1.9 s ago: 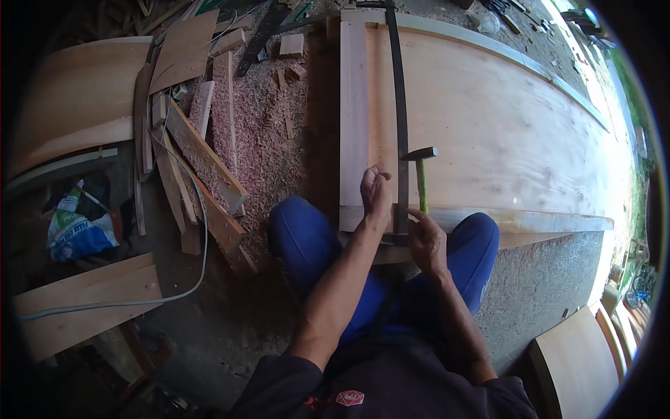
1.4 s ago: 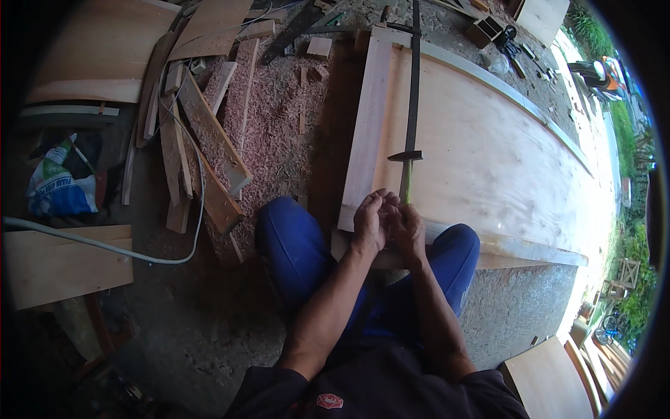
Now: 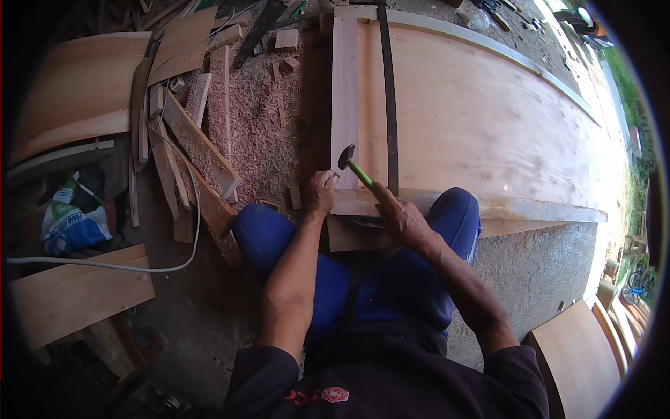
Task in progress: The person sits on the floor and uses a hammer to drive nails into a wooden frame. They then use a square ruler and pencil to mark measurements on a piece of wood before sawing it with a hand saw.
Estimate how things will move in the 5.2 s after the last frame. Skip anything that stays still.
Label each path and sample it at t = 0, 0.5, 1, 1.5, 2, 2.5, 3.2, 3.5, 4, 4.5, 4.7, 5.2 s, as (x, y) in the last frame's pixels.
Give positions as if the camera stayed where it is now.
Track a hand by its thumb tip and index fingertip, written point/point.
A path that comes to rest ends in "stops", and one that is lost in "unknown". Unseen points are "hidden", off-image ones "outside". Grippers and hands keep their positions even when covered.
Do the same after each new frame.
green-handled hammer: (359, 173) (349, 166) (350, 161) (350, 167) (347, 124) (349, 156) (350, 111) (349, 114) (347, 158) (370, 94) (348, 116) (346, 169)
left hand: (333, 178)/(333, 174) (332, 178)/(334, 175) (331, 178)/(334, 175) (334, 175)/(332, 174) (334, 176)/(331, 175) (335, 177)/(332, 176) (336, 178)/(330, 179) (333, 179)/(331, 179) (316, 179)/(318, 183) (314, 190)/(322, 193) (311, 194)/(320, 196) (311, 196)/(316, 198)
right hand: (380, 207)/(377, 181) (381, 208)/(366, 174) (379, 192)/(367, 161) (380, 184)/(364, 163) (376, 155)/(362, 142) (382, 159)/(364, 153) (377, 140)/(366, 133) (375, 137)/(363, 131) (373, 163)/(362, 154) (380, 137)/(371, 117) (383, 134)/(373, 121) (377, 163)/(359, 145)

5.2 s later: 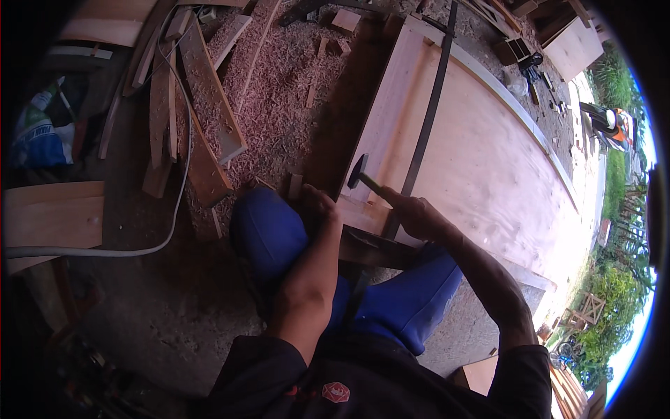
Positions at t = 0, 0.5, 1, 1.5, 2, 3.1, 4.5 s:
green-handled hammer: (372, 184) (456, 125) (374, 152) (369, 195) (435, 133) (377, 210) (373, 233)
left hand: (306, 189)/(307, 191) (316, 188)/(312, 189) (301, 190)/(297, 186) (306, 186)/(308, 188) (318, 184)/(313, 187) (332, 177)/(328, 181) (371, 155)/(366, 159)
right hand: (404, 191)/(394, 166) (427, 175)/(432, 149) (404, 189)/(400, 161) (402, 211)/(394, 183) (416, 195)/(422, 163) (397, 238)/(393, 209) (389, 262)/(386, 234)

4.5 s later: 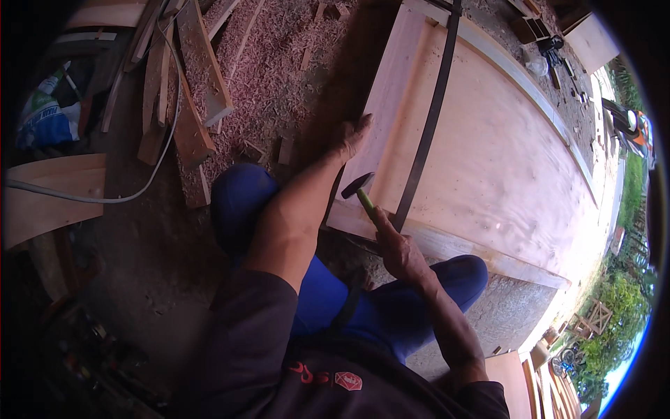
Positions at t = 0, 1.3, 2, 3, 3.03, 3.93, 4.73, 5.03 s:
green-handled hammer: (366, 201) (362, 204) (368, 221) (490, 260) (486, 260) (469, 258) (426, 412) (453, 394)
left hand: (370, 119)/(367, 126) (369, 122)/(361, 136) (367, 118)/(355, 138) (357, 128)/(330, 128) (353, 126)/(326, 123) (305, 215)/(323, 209) (200, 337)/(222, 297) unknown
right hand: (384, 237)/(382, 203) (385, 237)/(381, 203) (381, 248)/(368, 218) (475, 267)/(487, 259) (469, 269)/(484, 263) (451, 265)/(469, 266) (420, 408)/(416, 410) (442, 396)/(441, 400)

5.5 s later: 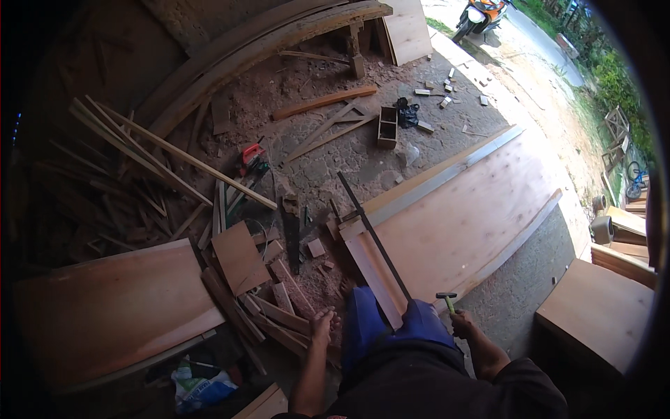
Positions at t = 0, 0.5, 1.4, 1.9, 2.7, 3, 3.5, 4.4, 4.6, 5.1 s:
green-handled hammer: (449, 304) (412, 268) (402, 183) (404, 217) stops
left hand: (330, 312)/(332, 308) (312, 199)/(312, 198) (346, 121)/(343, 121) (353, 131)/(360, 136) (373, 128)/(374, 134) (372, 130)/(374, 134) (374, 133)/(375, 137) (368, 128)/(370, 132) (367, 127)/(369, 130) (364, 124)/(364, 128)
right hand: (450, 315)/(449, 316) (405, 281)/(404, 284) (388, 189)/(389, 193) (393, 208)/(393, 214) (334, 208)/(335, 208) (335, 209)/(330, 214) (336, 210)/(328, 213) (335, 202)/(329, 209) (332, 204)/(327, 209) (329, 205)/(322, 210)

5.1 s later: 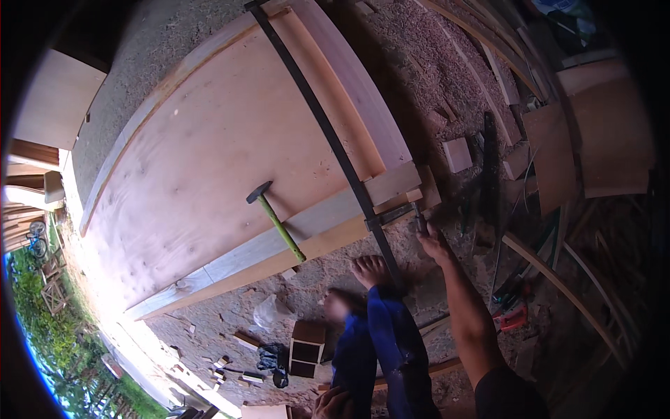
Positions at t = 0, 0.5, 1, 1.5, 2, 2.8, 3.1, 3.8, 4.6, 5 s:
long metal bar clamp: (328, 131) (328, 131) (328, 131) (344, 119) (297, 98) (165, 213) (166, 224) (158, 225) stops
left hand: (349, 403)/(347, 394) (358, 404)/(357, 395) (362, 404)/(359, 396) (365, 402)/(361, 392) (371, 401)/(369, 392) (368, 402)/(366, 392) (364, 399)/(361, 390) (358, 391)/(352, 384) (360, 378)/(352, 372) (404, 361)/(394, 352)
right hand: (414, 235)/(424, 226) (417, 238)/(427, 229) (418, 235)/(426, 229) (411, 245)/(411, 248) (381, 202)/(385, 198) (230, 261)/(235, 259) (230, 278)/(229, 266) (473, 323)/(474, 318) (446, 375)/(444, 372) (470, 353)/(462, 350)

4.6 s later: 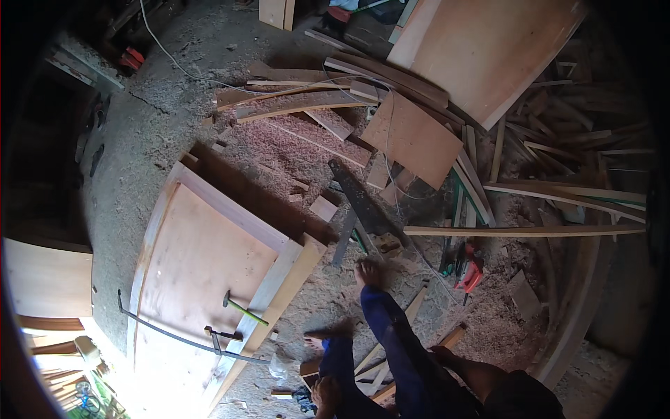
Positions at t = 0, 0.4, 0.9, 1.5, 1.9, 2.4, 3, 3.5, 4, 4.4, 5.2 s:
long wooden plank: (312, 137) (312, 137) (312, 137) (312, 137) (305, 156) (301, 211) (312, 201) (303, 308) (244, 415) outside outside
left hand: (334, 380)/(330, 378) (338, 357)/(334, 354) (338, 343)/(334, 335) (308, 334)/(305, 326) (338, 341)/(335, 336) (356, 343)/(352, 338) (368, 348)/(365, 344) (356, 358)/(333, 350) outside/(245, 397) outside/(196, 417) outside
right hand: (425, 355)/(426, 353) (430, 332)/(427, 332) (400, 263)/(399, 257) (373, 164)/(371, 137) (359, 205)/(356, 198) (362, 287)/(362, 258) (355, 223)/(349, 220) (362, 297)/(354, 273) (281, 414)/(268, 377) outside/(250, 406) (373, 281)/(371, 280)

